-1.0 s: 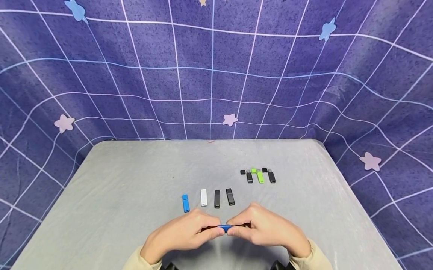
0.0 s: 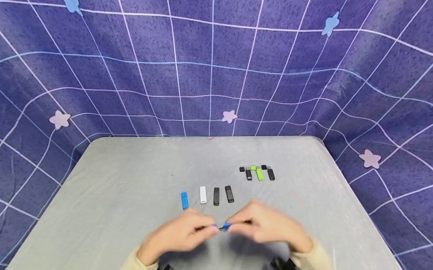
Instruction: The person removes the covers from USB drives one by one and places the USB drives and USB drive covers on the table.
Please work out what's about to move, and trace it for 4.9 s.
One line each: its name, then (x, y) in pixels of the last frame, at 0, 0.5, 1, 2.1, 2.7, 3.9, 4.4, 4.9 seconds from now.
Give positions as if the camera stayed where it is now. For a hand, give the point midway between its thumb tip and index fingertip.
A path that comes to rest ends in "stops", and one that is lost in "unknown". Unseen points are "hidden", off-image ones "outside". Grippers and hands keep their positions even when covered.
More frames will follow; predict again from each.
blue USB drive: (250, 205) (263, 193) (264, 189) (261, 178) (260, 174) (249, 170) (244, 168) (242, 167)
blue USB cap: (199, 216) (188, 209) hidden (204, 195) (210, 177) (221, 166) (226, 164) (228, 161)

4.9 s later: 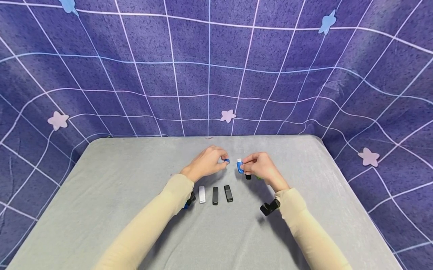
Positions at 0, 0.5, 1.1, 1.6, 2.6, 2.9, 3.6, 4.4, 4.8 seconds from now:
blue USB drive: (240, 167) (238, 168) (236, 173) stops
blue USB cap: (227, 160) (229, 164) (229, 167) stops
left hand: (222, 163) (224, 165) (225, 168) (225, 169) (225, 170) (226, 170) (225, 170) (221, 176) (212, 185)
right hand: (237, 165) (236, 166) (235, 173) (234, 175) (233, 174) (234, 174) (235, 175) (240, 175) (240, 185)

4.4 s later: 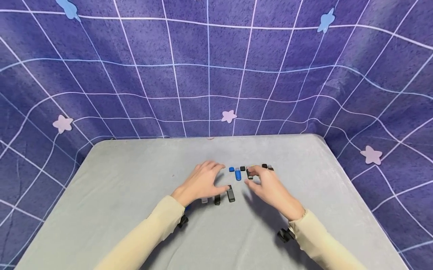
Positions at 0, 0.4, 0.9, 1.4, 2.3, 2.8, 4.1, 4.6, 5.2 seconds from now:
black USB drive: (231, 195) (231, 195) (231, 195) (230, 194) (231, 193) (230, 198) (228, 206) (229, 210) (230, 212)
black USB cap: (229, 187) (229, 187) (229, 187) (228, 188) (227, 190) (223, 196) (218, 206) (219, 210) (221, 211)
left hand: (222, 176) (213, 185) (204, 199) (199, 206) (201, 204) (212, 199) (216, 210) (217, 213) (219, 214)
right hand: (241, 175) (242, 185) (228, 197) (224, 192) (226, 199) (225, 203) (221, 207) (218, 214) (223, 215)

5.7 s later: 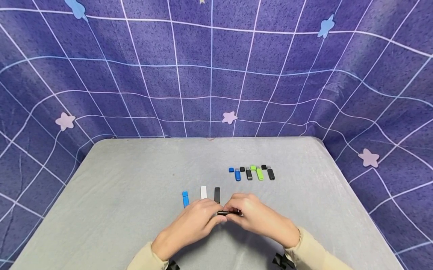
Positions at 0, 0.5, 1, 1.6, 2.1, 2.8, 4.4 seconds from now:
left hand: (221, 217) (220, 217) (219, 218) (221, 223) (220, 222) (220, 224) (200, 220)
right hand: (220, 214) (219, 215) (220, 215) (223, 222) (222, 220) (222, 222) (235, 215)

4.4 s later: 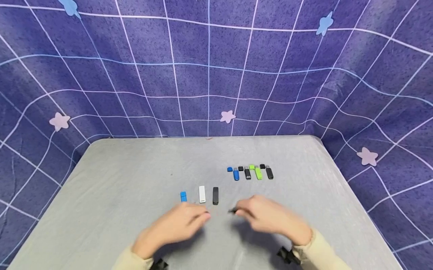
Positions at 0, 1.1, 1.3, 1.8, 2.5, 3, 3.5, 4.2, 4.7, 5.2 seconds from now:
black USB drive: (234, 211) (253, 199) (253, 199) (252, 200) (252, 199) (251, 198) (250, 198) (247, 193) (246, 184) (242, 178)
black USB cap: hidden (182, 199) (184, 201) (191, 205) (193, 204) (197, 207) (198, 206) (201, 202) (202, 196) (205, 183)
left hand: (198, 221) (184, 199) (183, 201) (191, 207) (194, 206) (197, 208) (197, 207) (198, 204) (201, 197) (203, 184)
right hand: (234, 216) (246, 202) (245, 202) (245, 202) (245, 202) (244, 200) (243, 200) (241, 195) (239, 186) (237, 180)

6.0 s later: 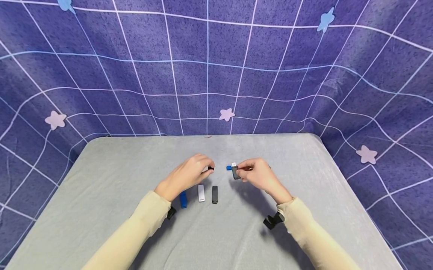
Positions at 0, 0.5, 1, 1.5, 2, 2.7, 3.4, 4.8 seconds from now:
black USB drive: (235, 172) (230, 169) (226, 168) (225, 171) (224, 173) stops
left hand: (208, 170) (212, 167) (213, 165) (213, 167) (213, 169) (214, 171) (213, 171) (201, 189)
right hand: (231, 172) (226, 167) (224, 166) (222, 169) (221, 172) (220, 174) (221, 173) (222, 189)

